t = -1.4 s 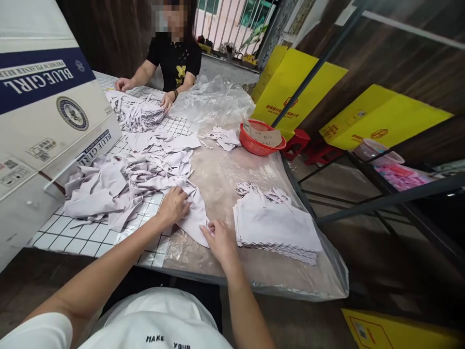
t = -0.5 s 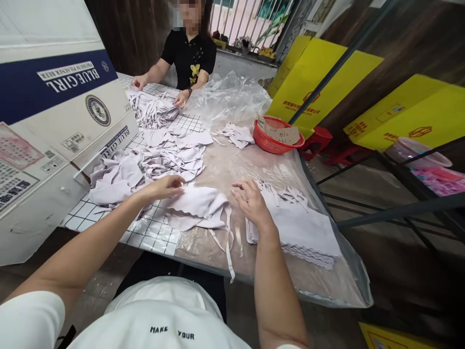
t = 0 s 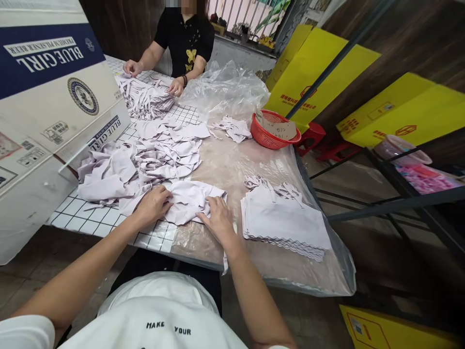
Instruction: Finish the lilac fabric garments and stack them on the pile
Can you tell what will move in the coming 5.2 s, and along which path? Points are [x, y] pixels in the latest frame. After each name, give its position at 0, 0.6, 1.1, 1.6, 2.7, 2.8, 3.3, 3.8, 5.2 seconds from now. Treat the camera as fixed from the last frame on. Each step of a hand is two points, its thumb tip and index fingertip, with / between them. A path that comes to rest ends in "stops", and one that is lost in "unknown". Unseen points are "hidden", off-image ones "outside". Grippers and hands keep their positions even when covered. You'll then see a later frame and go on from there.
lilac strappy top with scalloped hem: [189, 202] [205, 198] [224, 122] [191, 224] [189, 225] stops
left hand: [169, 202]/[171, 199] [153, 181]/[156, 177] [163, 96]/[169, 97] [147, 241]/[151, 231] [151, 204]/[150, 206] [150, 203]/[152, 203] [155, 206]/[153, 207] [155, 209]/[150, 211] [216, 215]/[223, 206]
right hand: [202, 210]/[204, 203] [260, 190]/[255, 190] [318, 128]/[308, 122] [235, 252]/[230, 250] [235, 231]/[236, 232] [233, 230]/[235, 229] [225, 230]/[229, 224] [219, 234]/[220, 224] [227, 266]/[220, 249]

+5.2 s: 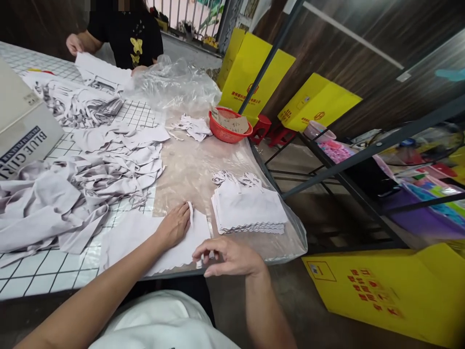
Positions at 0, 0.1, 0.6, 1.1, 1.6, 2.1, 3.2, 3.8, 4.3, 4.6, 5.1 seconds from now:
lilac strappy top with scalloped hem: [160, 242] [155, 242] [156, 242] [156, 240] [167, 244] [167, 242] [167, 244] [168, 246] stops
left hand: [189, 219]/[195, 208] [188, 218]/[196, 207] [187, 218]/[197, 203] [188, 219]/[197, 208] [190, 217]/[198, 215] [179, 217]/[185, 213] [178, 218]/[178, 221] [180, 224]/[181, 227] stops
right hand: [204, 272]/[195, 256] [203, 255]/[198, 244] [191, 234]/[192, 238] [201, 251]/[196, 255] [204, 233]/[200, 239] [196, 208]/[195, 208] [181, 216]/[180, 217] [186, 219]/[182, 220] stops

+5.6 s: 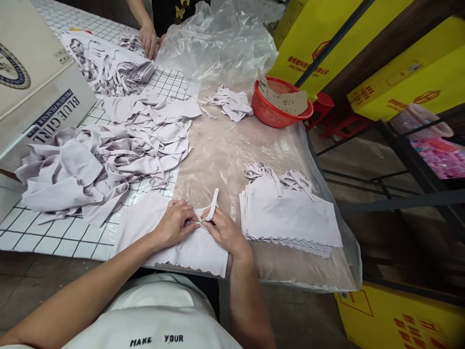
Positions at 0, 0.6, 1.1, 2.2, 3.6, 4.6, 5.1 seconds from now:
lilac strappy top with scalloped hem: [180, 244] [180, 247] [181, 245] [179, 239] [164, 237] [173, 237] [172, 240]
left hand: [198, 223]/[195, 226] [199, 222]/[190, 226] [202, 223]/[197, 222] [167, 221]/[175, 204] [148, 211]/[160, 204] [155, 217]/[155, 218] [151, 215]/[154, 219]
right hand: [204, 221]/[200, 222] [198, 220]/[194, 222] [209, 195]/[207, 189] [171, 197]/[168, 202] [159, 199]/[160, 197] [157, 212]/[160, 206] [157, 210]/[148, 204]

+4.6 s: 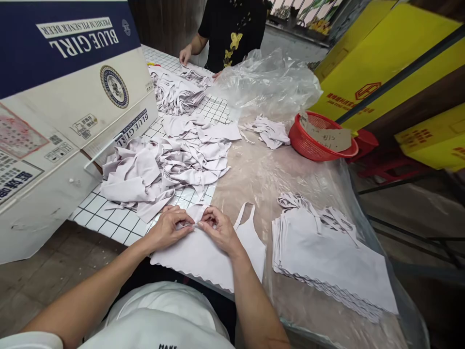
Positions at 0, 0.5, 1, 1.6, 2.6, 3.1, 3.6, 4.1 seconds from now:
left hand: [194, 226]/[192, 227] [192, 223]/[191, 228] [194, 230]/[192, 228] [194, 228]/[189, 232] [193, 228]/[188, 233] [194, 227]/[188, 233] [192, 228]/[188, 234] [168, 242]/[161, 232]
right hand: [199, 222]/[201, 218] [198, 221]/[191, 213] [197, 223]/[196, 226] [193, 225]/[192, 227] [194, 225]/[194, 228] [197, 226]/[195, 231] [189, 229]/[191, 231] [253, 275]/[262, 278]

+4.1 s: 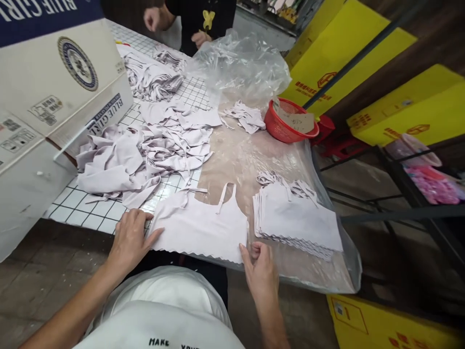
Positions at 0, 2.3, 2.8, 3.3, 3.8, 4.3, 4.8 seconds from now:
lilac strappy top with scalloped hem: [200, 227] [297, 146] [322, 198] [306, 221] [298, 222] [294, 219] [301, 219]
right hand: [240, 241]/[247, 243] [356, 158]/[360, 156] [377, 197]/[379, 203] [351, 237]/[351, 251] [347, 237]/[343, 241] [307, 214]/[307, 201] [291, 220]/[296, 207]

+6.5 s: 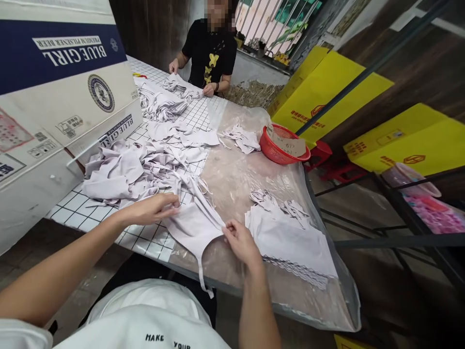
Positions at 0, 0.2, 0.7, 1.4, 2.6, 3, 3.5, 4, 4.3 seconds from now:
lilac strappy top with scalloped hem: [195, 223] [198, 226] [188, 229] [190, 208] [212, 174] [226, 147] [211, 213] [195, 233] [200, 237]
left hand: [181, 211]/[175, 215] [186, 226]/[177, 229] [223, 222]/[185, 214] [124, 147]/[120, 155] [170, 138]/[162, 138] [185, 108]/[177, 106] [164, 202]/[161, 205] [149, 222]/[147, 219] [157, 226]/[164, 214]
right hand: [220, 226]/[220, 230] [217, 229]/[217, 228] [228, 218]/[226, 211] [273, 212]/[262, 208] [269, 180]/[264, 180] [275, 149]/[287, 147] [256, 246]/[251, 247] [231, 280]/[226, 268] [230, 284]/[224, 268]

